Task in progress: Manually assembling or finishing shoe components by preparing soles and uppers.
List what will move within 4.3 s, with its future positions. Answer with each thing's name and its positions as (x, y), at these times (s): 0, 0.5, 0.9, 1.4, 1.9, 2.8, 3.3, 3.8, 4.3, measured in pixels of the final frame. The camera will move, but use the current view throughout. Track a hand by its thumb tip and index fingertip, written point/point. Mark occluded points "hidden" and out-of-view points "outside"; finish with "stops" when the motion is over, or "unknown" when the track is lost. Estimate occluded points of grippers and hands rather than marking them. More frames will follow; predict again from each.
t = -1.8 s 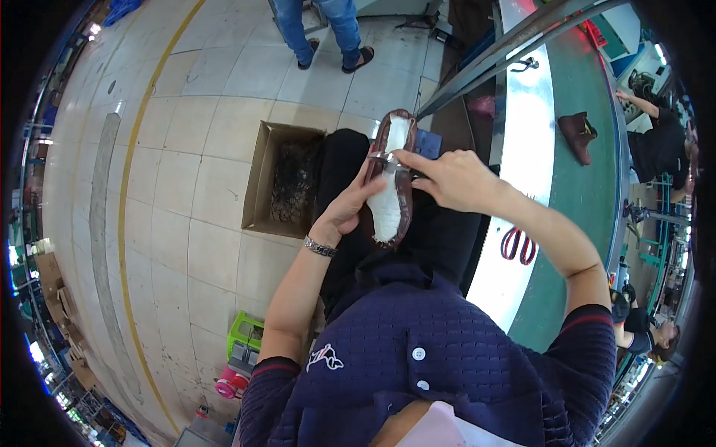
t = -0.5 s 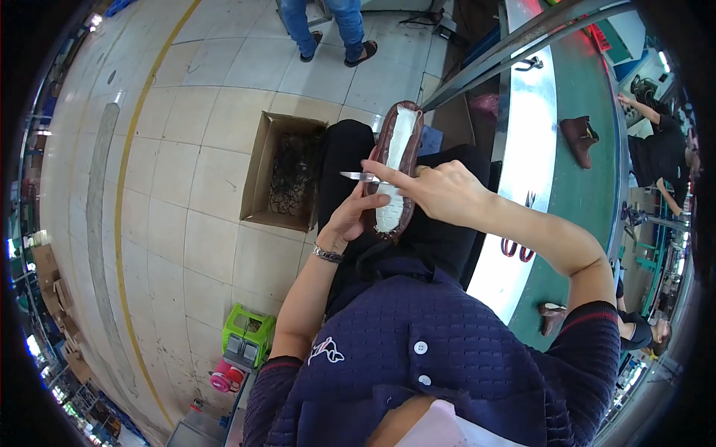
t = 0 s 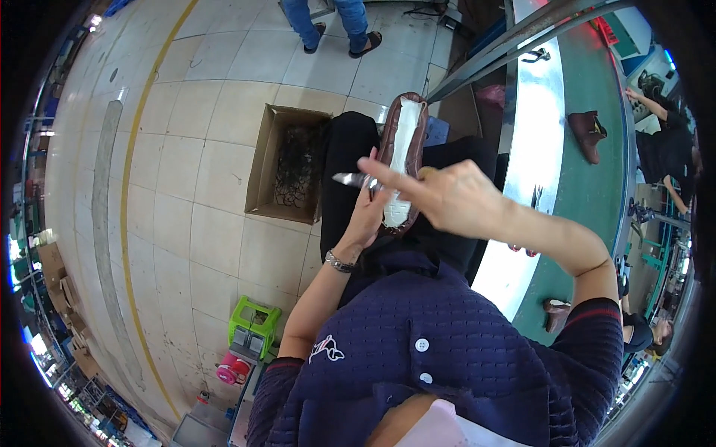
brown leather ankle boot: (401, 163) (397, 160) (392, 164) (409, 170) (403, 212) (405, 198) (488, 149) (485, 171) (483, 170)
green-handled lasting pliers: (383, 184) (410, 171) (431, 144) (495, 219) (461, 252) (524, 199) (527, 212) stops
left hand: (395, 189)/(374, 155) (404, 220)/(406, 195) (398, 155)/(394, 133) (420, 224)/(395, 125) (422, 198)/(419, 179) (403, 135)/(431, 176) (561, 248)/(568, 195) (550, 167)/(543, 112) (547, 142)/(534, 116)
right hand: (415, 197)/(373, 159) (422, 192)/(386, 155) (431, 161)/(427, 118) (483, 222)/(481, 213) (445, 240)/(440, 263) (508, 209)/(513, 198) (544, 176)/(506, 146) (555, 189)/(514, 152) (544, 181)/(516, 151)

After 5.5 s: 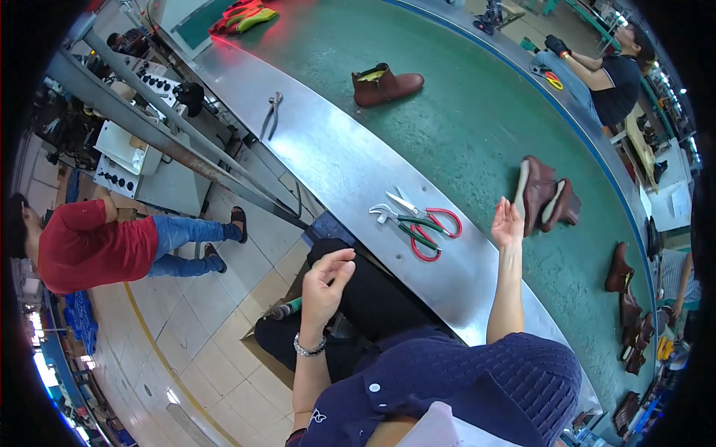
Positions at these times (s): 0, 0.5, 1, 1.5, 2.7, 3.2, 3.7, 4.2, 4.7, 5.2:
brown leather ankle boot: (385, 86) (398, 84) (386, 123) (307, 317) (297, 330) (282, 342) (304, 333) (272, 362) (270, 377) (258, 378)
left hand: (349, 265)/(349, 253) (332, 306)/(330, 296) (336, 308)/(327, 292) (342, 345)/(283, 301) (274, 335)/(273, 314) (268, 357)/(258, 333) (304, 339)/(276, 326) (270, 380)/(236, 356) (303, 394)/(261, 390) (288, 394)/(254, 390)
right hand: (514, 202)/(503, 198) (354, 91)/(366, 76) (386, 95)/(391, 97) (253, 295)/(263, 296) (308, 324)/(303, 319) (305, 351)/(280, 333) (314, 345)/(306, 329) (306, 389)/(258, 356) (288, 393)/(253, 385) (281, 398)/(242, 371)

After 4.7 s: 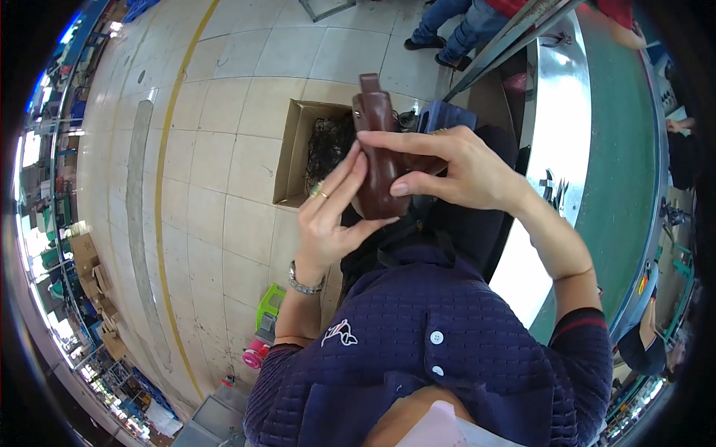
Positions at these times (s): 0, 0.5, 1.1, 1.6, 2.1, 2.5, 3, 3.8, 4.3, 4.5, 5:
brown leather ankle boot: (380, 156) (379, 141) (413, 165) (413, 156) (414, 158) (417, 155) (422, 157) (425, 160) (430, 159) (429, 159) (424, 155)
green-handled lasting pliers: (548, 188) (548, 188) (548, 188) (548, 188) (549, 196) (510, 156) (452, 132) (456, 136) (437, 93) (436, 83) (433, 98)
left hand: (388, 211)/(366, 157) (370, 192)/(345, 146) (398, 91)/(390, 88) (408, 90)/(406, 78) (413, 93)/(411, 86) (408, 98)/(413, 85) (412, 99)/(419, 89) (409, 104)/(415, 91) (411, 99)/(415, 88) stops
right hand: (404, 196)/(375, 141) (393, 192)/(390, 116) (411, 201)/(425, 151) (491, 169)/(503, 152) (544, 204)/(555, 197) (509, 157)/(502, 135) (447, 128)/(449, 109) (455, 147)/(448, 111) (447, 110)/(433, 65) (444, 102)/(428, 53) (449, 116)/(429, 73)

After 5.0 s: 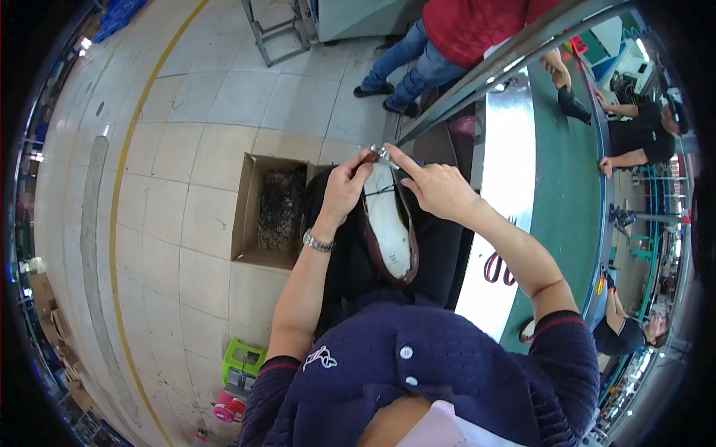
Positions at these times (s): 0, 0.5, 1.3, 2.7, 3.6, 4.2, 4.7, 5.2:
brown leather ankle boot: (387, 219) (386, 219) (386, 220) (388, 220) (385, 222) (385, 222) (391, 222) (350, 199)
green-handled lasting pliers: (397, 168) (427, 161) (496, 207) stops
red-handled scissors: (502, 259) (502, 259) (506, 260) (478, 258) (467, 262) (506, 273) (503, 278) (503, 278)
black rubber band: (380, 191) (380, 191) (380, 191) (380, 191) (378, 182) (259, 185) hidden hidden
left hand: (372, 163)/(373, 148) (377, 181)/(375, 151) (362, 187)/(349, 162) (365, 214)/(354, 226) (373, 190)/(370, 185) (255, 197)/(239, 181) (388, 209)/(373, 183) (356, 242)/(314, 171)
right hand: (410, 183)/(393, 143) (428, 177)/(423, 138) (491, 273)/(505, 267) (489, 264)/(453, 267) (452, 268)/(456, 273) (503, 271)/(511, 269) (402, 199)/(413, 170) (370, 253)/(375, 196)

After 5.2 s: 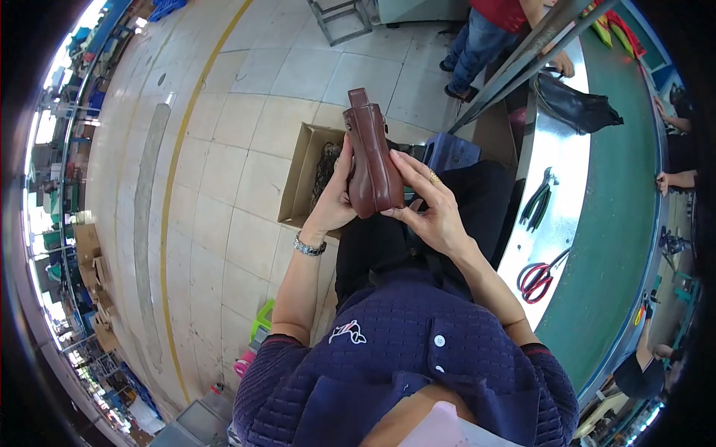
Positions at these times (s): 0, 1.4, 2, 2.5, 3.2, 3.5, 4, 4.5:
brown leather ankle boot: (373, 159) (353, 151) (364, 171) (357, 157) (361, 146) (367, 163) (365, 157) (375, 139)
left hand: (381, 205)/(345, 133) (346, 114)/(362, 111) (362, 141)/(371, 126) (349, 120)/(364, 121) (330, 104)/(366, 105) (360, 132)/(371, 109) (354, 134)/(353, 98) (373, 176)/(367, 144)
right hand: (386, 213)/(393, 155) (362, 201)/(374, 141) (375, 209)/(382, 124) (360, 195)/(378, 118) (370, 213)/(386, 130) (377, 187)/(384, 113) (370, 187)/(382, 114) (515, 325)/(505, 292)

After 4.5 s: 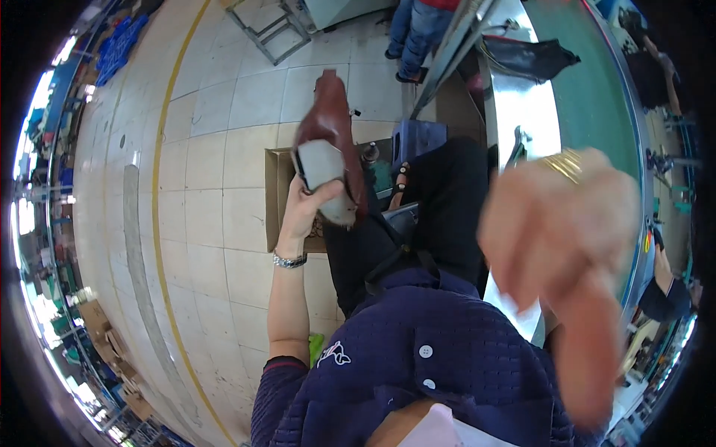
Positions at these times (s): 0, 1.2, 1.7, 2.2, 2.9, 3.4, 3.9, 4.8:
brown leather ankle boot: (330, 151) (423, 154) (418, 129) (414, 132) (413, 130) (414, 129) (409, 129) (418, 127)
green-handled lasting pliers: (518, 148) (519, 156) (519, 164) (470, 140) (454, 115) (465, 95) (456, 95) (451, 160)
left hand: (338, 188)/(325, 157) (430, 145)/(427, 123) (428, 101)/(417, 100) (425, 159)/(408, 94) (426, 152)/(422, 114) (425, 150)/(420, 113) (425, 148)/(420, 114) (406, 128)/(395, 97)
right hand: (505, 321)/(489, 282) (506, 149)/(520, 144) (515, 159)/(510, 158) (463, 151)/(452, 118) (460, 123)/(453, 89) (458, 120)/(456, 85) (458, 117)/(460, 77) (438, 160)/(431, 139)

